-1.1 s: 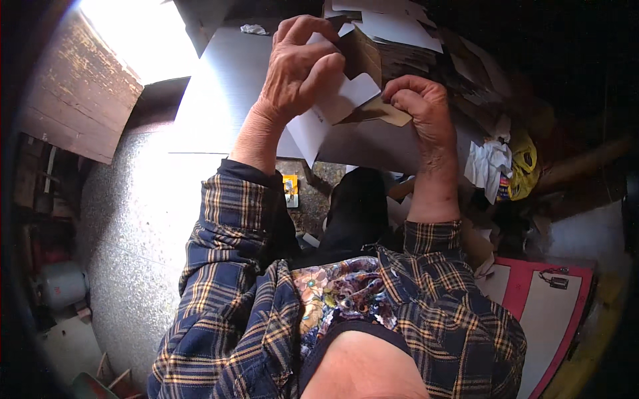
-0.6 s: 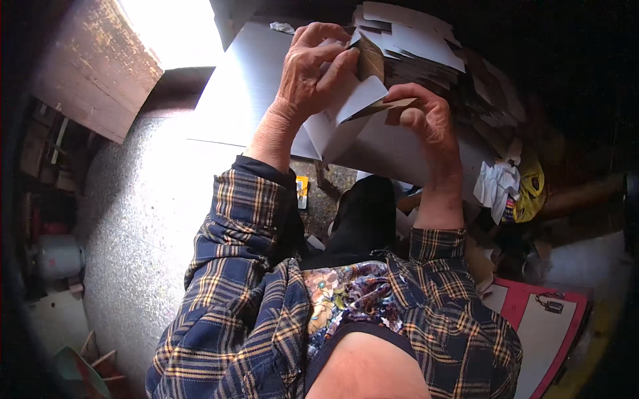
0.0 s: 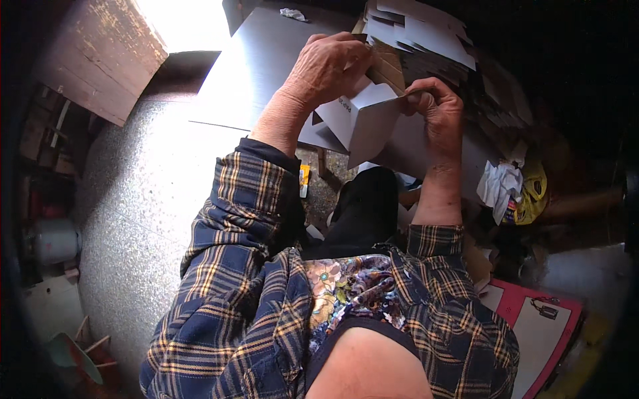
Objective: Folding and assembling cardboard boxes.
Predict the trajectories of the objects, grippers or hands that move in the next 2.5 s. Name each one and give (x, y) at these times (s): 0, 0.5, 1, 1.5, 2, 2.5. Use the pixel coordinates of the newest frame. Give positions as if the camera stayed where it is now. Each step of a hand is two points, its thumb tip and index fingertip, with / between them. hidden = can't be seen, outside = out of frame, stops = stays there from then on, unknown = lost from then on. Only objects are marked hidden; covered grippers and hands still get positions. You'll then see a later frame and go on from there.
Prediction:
white cardboard box with brown interior: (367, 103) (380, 112) (399, 115) (399, 113) (399, 114) (394, 116)
left hand: (369, 62)/(364, 56) (376, 72)/(368, 72) (398, 98)/(386, 99) (394, 102)/(386, 101) (392, 104)/(389, 99) (390, 92)/(398, 73)
right hand: (414, 92)/(411, 91) (430, 111)/(426, 101) (426, 106)/(424, 95) (417, 101)/(421, 96) (406, 104)/(422, 93) (399, 109)/(416, 101)

